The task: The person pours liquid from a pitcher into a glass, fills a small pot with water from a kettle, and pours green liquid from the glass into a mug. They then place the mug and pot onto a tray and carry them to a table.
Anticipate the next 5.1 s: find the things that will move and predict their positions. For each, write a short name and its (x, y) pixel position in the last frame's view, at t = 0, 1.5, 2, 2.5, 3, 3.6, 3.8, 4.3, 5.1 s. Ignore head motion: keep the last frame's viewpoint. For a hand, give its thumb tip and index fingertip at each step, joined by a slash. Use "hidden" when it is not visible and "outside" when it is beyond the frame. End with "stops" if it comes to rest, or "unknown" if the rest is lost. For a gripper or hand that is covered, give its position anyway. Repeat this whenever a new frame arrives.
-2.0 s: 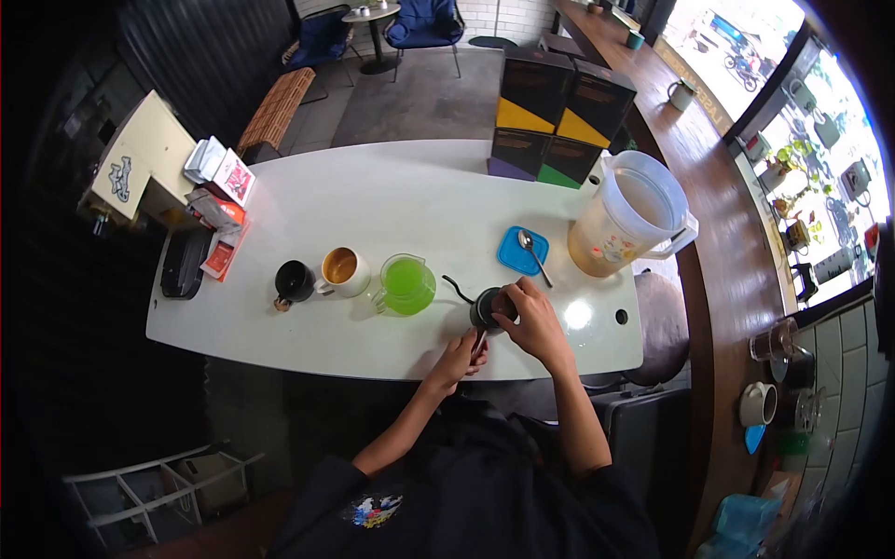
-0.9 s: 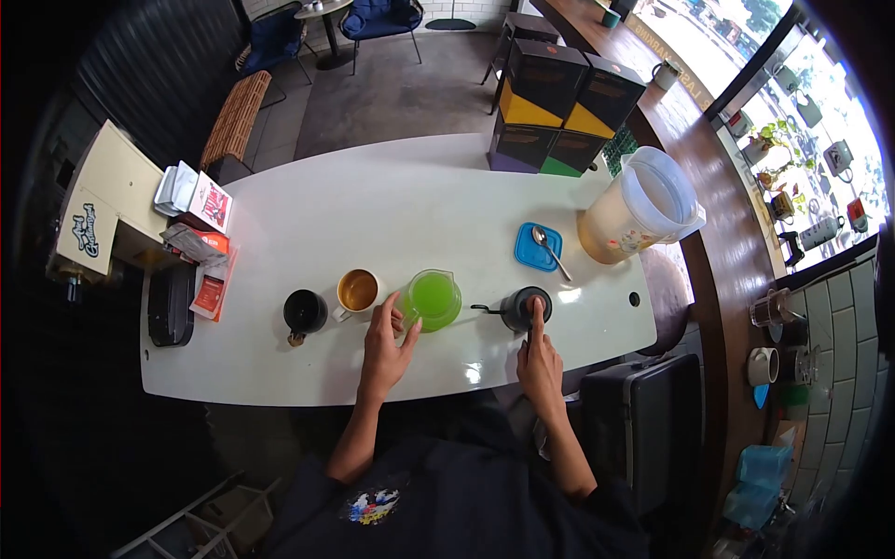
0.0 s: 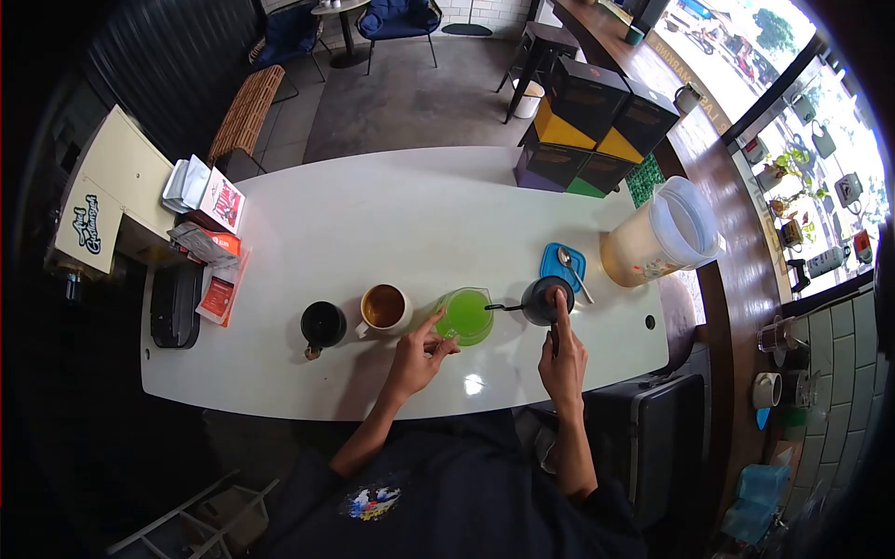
small black gooseneck kettle: (545, 302) (573, 286) (584, 281) (566, 290) (569, 287) (570, 285) (568, 289) (545, 303) (548, 313)
left hand: (456, 342)/(444, 309) (473, 335)/(454, 292) stops
right hand: (553, 339)/(565, 292) (582, 328)/(584, 279) (592, 324)/(596, 274) (576, 330)/(576, 283) (580, 326)/(578, 281) (581, 324)/(580, 279) (578, 329)/(579, 282) (554, 337)/(568, 289) (554, 342)/(573, 304)

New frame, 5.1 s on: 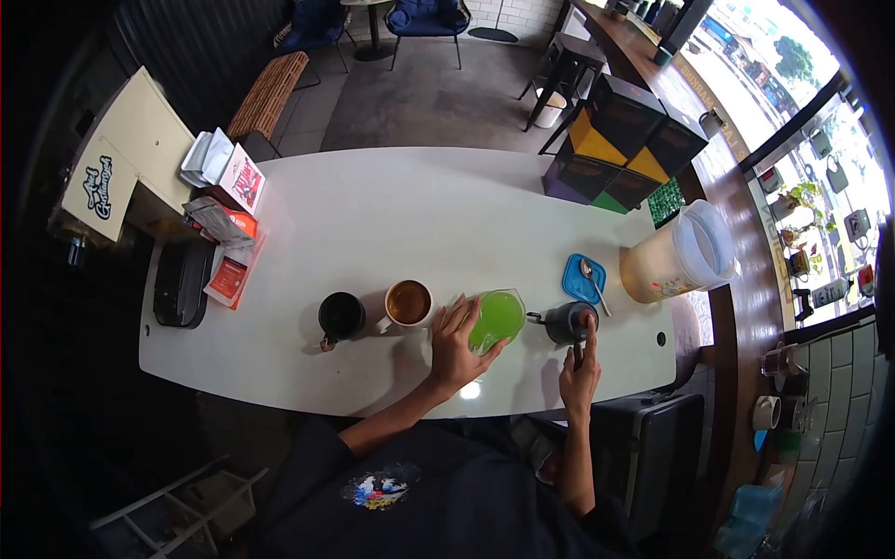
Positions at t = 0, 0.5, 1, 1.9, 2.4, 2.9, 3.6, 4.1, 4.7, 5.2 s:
glass server of green drink: (496, 319) (491, 321) (494, 319) (501, 328) (505, 331) (512, 339) (516, 344) (521, 342) (529, 343) (529, 341)
white ceramic mug: (408, 303) (408, 303) (411, 305) (444, 317) (450, 322) (461, 326) (466, 331) stops
left hand: (498, 337)/(479, 299) (481, 348)/(461, 301) (431, 319)/(401, 270) (462, 337)/(437, 286) (461, 346)/(441, 294) (471, 348)/(457, 297) (474, 354)/(464, 303) (477, 354)/(465, 306) stops
right hand: (573, 352)/(595, 315) (592, 342)/(615, 320) (486, 355)/(483, 352) (528, 347)/(521, 365) (534, 343)/(537, 366) (542, 346)/(551, 367) (541, 341)/(554, 360) (542, 338)/(559, 356) (550, 339)/(568, 358) (549, 337)/(571, 356)

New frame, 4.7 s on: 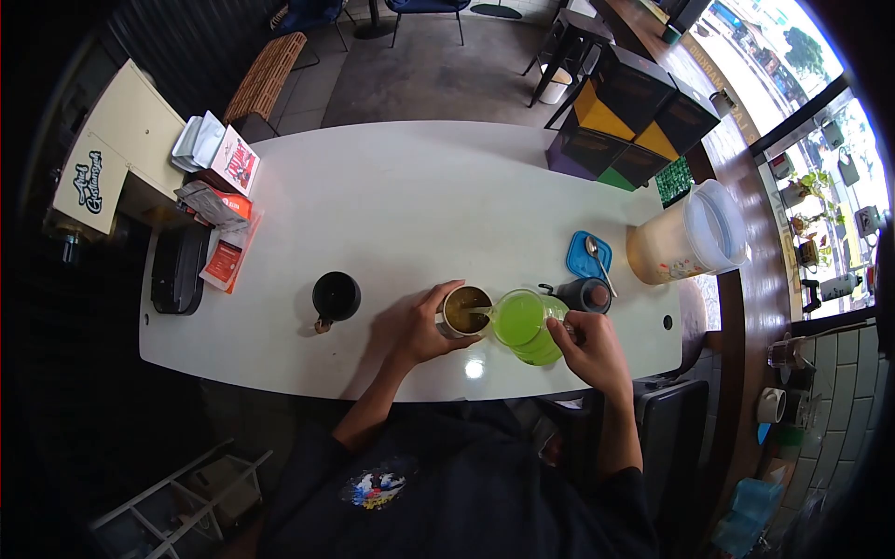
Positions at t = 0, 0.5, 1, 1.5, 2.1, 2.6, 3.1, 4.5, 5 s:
white ceramic mug: (466, 312) (465, 311) (465, 311) (465, 311) (465, 312) (465, 311) (446, 303) (450, 313) (450, 312)
right hand: (551, 321)/(571, 342) (550, 320)/(574, 340) (550, 320)/(572, 340) (543, 322)/(567, 343) (538, 327)/(560, 349) (540, 332)/(553, 358) (545, 337)/(548, 363) (547, 337)/(541, 358) (547, 332)/(543, 352)

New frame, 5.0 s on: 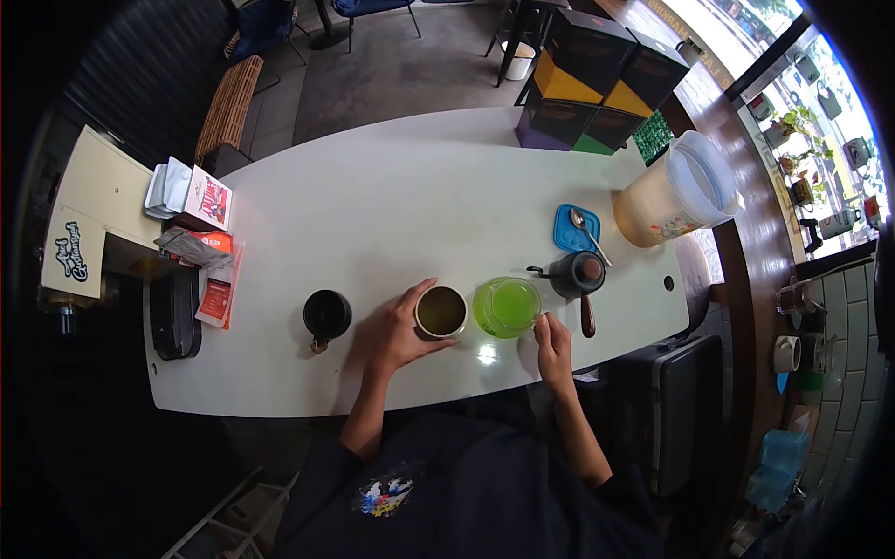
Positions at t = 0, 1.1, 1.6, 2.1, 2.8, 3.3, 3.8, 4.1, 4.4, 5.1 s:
round dark brown serving tray: hidden hidden hidden hidden outside outside outside outside outside (408, 465)
left hand: (454, 342)/(435, 282) (456, 337)/(439, 284) (456, 336)/(426, 279) (432, 359)/(408, 343) (397, 516)/(398, 501) outside outside outside outside (377, 507)/(383, 491)
right hand: (543, 315)/(543, 336) (539, 314)/(540, 331) (538, 313)/(534, 332) (545, 331)/(549, 315) (443, 455)/(444, 454) outside outside (393, 551)/(391, 548) (360, 518)/(363, 520) (476, 399)/(477, 394)

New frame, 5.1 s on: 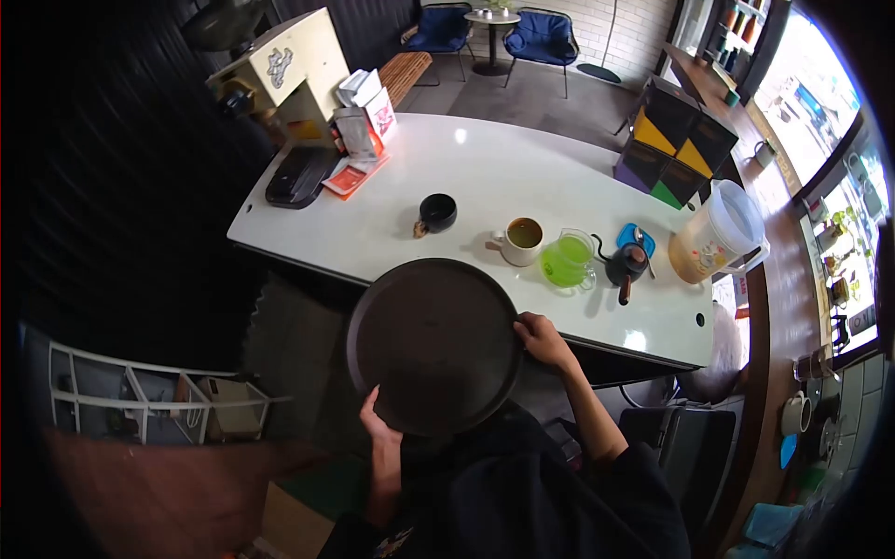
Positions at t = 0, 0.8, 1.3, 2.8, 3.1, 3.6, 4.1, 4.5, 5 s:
white ceramic mug: (523, 240) (518, 242) (484, 243) (263, 308) (242, 295) (220, 251) (216, 211) (223, 181) (247, 151)
round dark brown serving tray: (435, 345) (440, 329) (439, 331) (249, 311) (228, 301) (205, 253) (206, 208) (212, 176) (237, 144)
left hand: (374, 388)/(391, 375) (377, 379)/(392, 363) (385, 383)/(396, 368) (250, 381)/(255, 369) (220, 360)/(224, 351) (188, 295)/(192, 288) (184, 233)/(191, 230) (196, 186)/(203, 185) (228, 148)/(235, 149)
right hand: (516, 324)/(518, 325) (515, 262)/(514, 219) (483, 257)/(481, 218) (274, 234)/(283, 239) (258, 237)/(264, 248) (243, 205)/(252, 210) (242, 177)/(255, 184) (249, 165)/(249, 176) (265, 144)/(271, 149)

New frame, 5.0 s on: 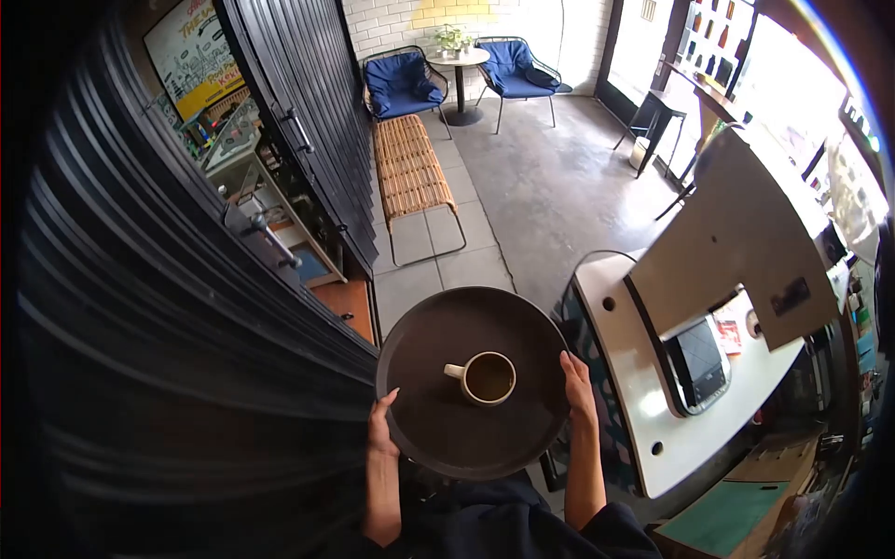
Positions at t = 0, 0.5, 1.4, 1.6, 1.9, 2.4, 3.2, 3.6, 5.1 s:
white ceramic mug: (488, 379) (471, 261) (509, 136) (519, 125) (533, 105) (524, 79) (488, 56) (469, 50) (445, 50)
round dark brown serving tray: (474, 383) (461, 262) (501, 134) (512, 124) (527, 105) (517, 80) (482, 57) (466, 50) (443, 50)
left hand: (390, 393)/(400, 384) (389, 254)/(399, 255) (458, 117)/(466, 123) (470, 109)/(477, 115) (489, 89)/(496, 94) (484, 77)/(486, 85) (454, 53)/(451, 67) (441, 53)/(435, 61) (426, 46)/(425, 55)
right hand: (566, 351)/(557, 351) (531, 253)/(532, 257) (551, 142)/(547, 149) (559, 130)/(556, 136) (571, 111)/(569, 119) (555, 73)/(550, 80) (512, 51)/(514, 56) (489, 39)/(486, 45) (467, 52)/(471, 45)

